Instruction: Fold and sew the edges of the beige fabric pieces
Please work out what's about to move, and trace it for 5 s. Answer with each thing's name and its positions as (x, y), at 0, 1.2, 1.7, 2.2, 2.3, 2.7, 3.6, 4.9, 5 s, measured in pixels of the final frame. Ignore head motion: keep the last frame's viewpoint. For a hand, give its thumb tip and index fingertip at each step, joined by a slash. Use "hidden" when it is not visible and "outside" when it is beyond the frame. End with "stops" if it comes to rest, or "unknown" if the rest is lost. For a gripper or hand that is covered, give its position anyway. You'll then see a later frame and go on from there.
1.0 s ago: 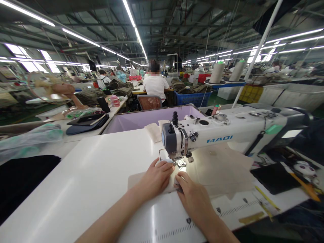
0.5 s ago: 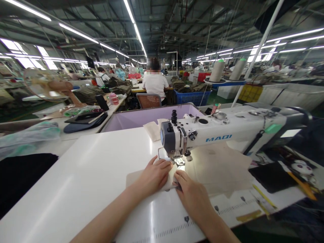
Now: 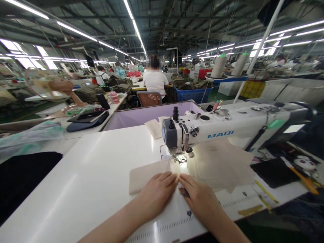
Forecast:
beige fabric piece: (152, 175) (151, 160) (152, 160) (152, 175) (151, 177) (153, 180) (154, 175) (153, 163) (153, 163)
small dark thread snips: (183, 192) (181, 175) (181, 175) (183, 183) (182, 184) (182, 187) (181, 182) (179, 171) (179, 170)
left hand: (175, 190)/(181, 183) (169, 170)/(176, 162) (169, 170)/(176, 160) (172, 182)/(180, 178) (170, 179)/(178, 177) (172, 179)/(180, 168) (171, 173)/(178, 165) (171, 170)/(177, 168) (171, 169)/(177, 167)
right hand: (184, 189)/(177, 181) (182, 176)/(179, 174) (182, 176)/(179, 174) (186, 181)/(178, 175) (186, 183)/(176, 176) (185, 187)/(179, 185) (183, 182)/(177, 179) (182, 172)/(177, 169) (183, 173)/(177, 170)

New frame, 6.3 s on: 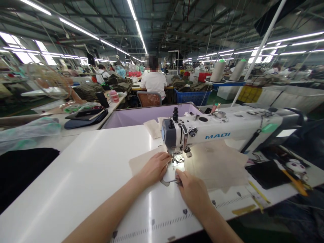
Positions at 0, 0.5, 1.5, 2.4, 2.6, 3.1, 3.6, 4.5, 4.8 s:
beige fabric piece: (150, 161) (149, 197) (152, 182) (151, 172) (152, 172) (153, 171) (152, 161) (152, 155) (151, 154)
small dark thread snips: (179, 181) (182, 188) (183, 194) (179, 181) (179, 181) (182, 190) (178, 176) (179, 179) (180, 179)
left hand: (167, 165)/(174, 161) (159, 172)/(166, 169) (176, 183)/(179, 172) (174, 174)/(177, 166) (174, 173)/(177, 165) (173, 190)/(179, 179) (172, 175)/(176, 171) (169, 166)/(173, 161) (168, 166)/(172, 159)
right hand: (181, 181)/(175, 173) (184, 188)/(178, 181) (184, 193)/(177, 185) (183, 182)/(175, 178) (183, 182)/(174, 175) (186, 190)/(176, 178) (181, 175)/(172, 171) (180, 180)/(174, 173) (180, 179)/(174, 173)

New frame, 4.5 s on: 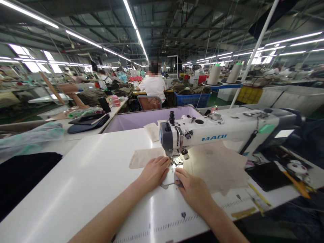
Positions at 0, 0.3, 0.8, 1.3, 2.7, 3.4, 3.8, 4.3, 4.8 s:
beige fabric piece: (150, 158) (150, 157) (156, 206) (169, 205) (169, 186) (158, 182) (157, 133) stops
beige fabric piece: hidden hidden hidden hidden hidden hidden (209, 166) (210, 165) (188, 208)
small dark thread snips: (178, 182) (179, 182) (179, 184) (179, 184) (179, 181) (185, 191) (207, 181) (201, 179) (201, 212)
left hand: (168, 169)/(172, 163) (167, 168)/(171, 162) (165, 175)/(167, 176) (170, 176)/(175, 170) (172, 184)/(175, 175) (165, 211)/(169, 189) (156, 174)/(162, 163) (160, 179)/(166, 169) (158, 209)/(173, 202)
right hand: (179, 182)/(173, 176) (179, 182)/(173, 176) (178, 184)/(173, 178) (179, 184)/(173, 177) (181, 180)/(174, 177) (185, 189)/(179, 188) (202, 180)/(197, 179) (202, 179)/(200, 181) (183, 230)/(185, 214)

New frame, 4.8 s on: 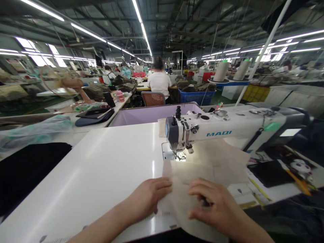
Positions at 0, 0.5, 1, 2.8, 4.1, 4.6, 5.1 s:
beige fabric piece: (191, 197) (166, 174) (164, 180) (165, 184) (163, 181) (161, 168) (167, 153)
small dark thread snips: (204, 200) (198, 176) (193, 183) (195, 185) (192, 180) (184, 184) (182, 178)
left hand: (162, 197)/(176, 192) (147, 174)/(147, 182) (142, 181)/(143, 180) (141, 182)/(145, 186) (141, 180)/(145, 176) (168, 165)/(163, 154) (174, 158)/(175, 148)
right hand: (187, 215)/(188, 202) (188, 174)/(187, 170) (182, 182)/(182, 184) (183, 184)/(184, 181) (186, 177)/(184, 183) (186, 183)/(178, 180) (184, 178)/(177, 174)

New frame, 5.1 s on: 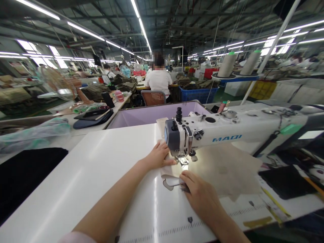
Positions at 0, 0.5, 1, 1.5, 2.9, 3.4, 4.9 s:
beige fabric piece: (168, 159) (168, 157) (168, 155) (165, 147) (153, 150) (154, 179) (154, 169)
small dark thread snips: (184, 187) (183, 185) (184, 185) (182, 175) (185, 178) (184, 184) (184, 178)
left hand: (175, 163)/(176, 152) (175, 163)/(175, 153) (176, 180)/(178, 182) (175, 174)/(181, 173) (170, 167)/(171, 166) (172, 177)/(181, 170) (175, 178)/(183, 171)
right hand: (187, 186)/(180, 181) (187, 185)/(180, 184) (188, 185)/(180, 183) (189, 176)/(180, 172) (189, 180)/(182, 177) (190, 185)/(179, 180) (189, 177)/(181, 173)

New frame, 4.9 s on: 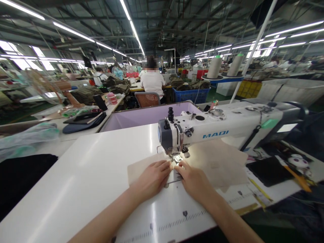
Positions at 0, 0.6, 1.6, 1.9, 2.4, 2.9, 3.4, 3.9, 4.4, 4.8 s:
beige fabric piece: (149, 169) (149, 162) (164, 197) (162, 184) (149, 182) (149, 174) (149, 173) (150, 173) (149, 158) (148, 157)
small dark thread snips: (179, 175) (179, 176) (188, 184) (182, 195) (180, 190) (178, 182) (178, 181) (181, 188) (177, 172) (179, 176)
left hand: (170, 176)/(178, 169) (168, 168)/(174, 162) (149, 175)/(149, 176) (142, 178)/(143, 180) (172, 181)/(177, 169) (171, 175)/(176, 166) (170, 175)/(177, 166) (173, 190)/(180, 182) (169, 170)/(174, 167) (168, 169)/(174, 163)
right hand: (184, 174)/(176, 172) (185, 177)/(176, 173) (183, 183)/(177, 174) (179, 195)/(176, 191) (180, 188)/(173, 181) (179, 181)/(173, 179) (179, 180)/(173, 177) (183, 187)/(175, 182) (179, 173)/(173, 172) (182, 177)/(174, 173)

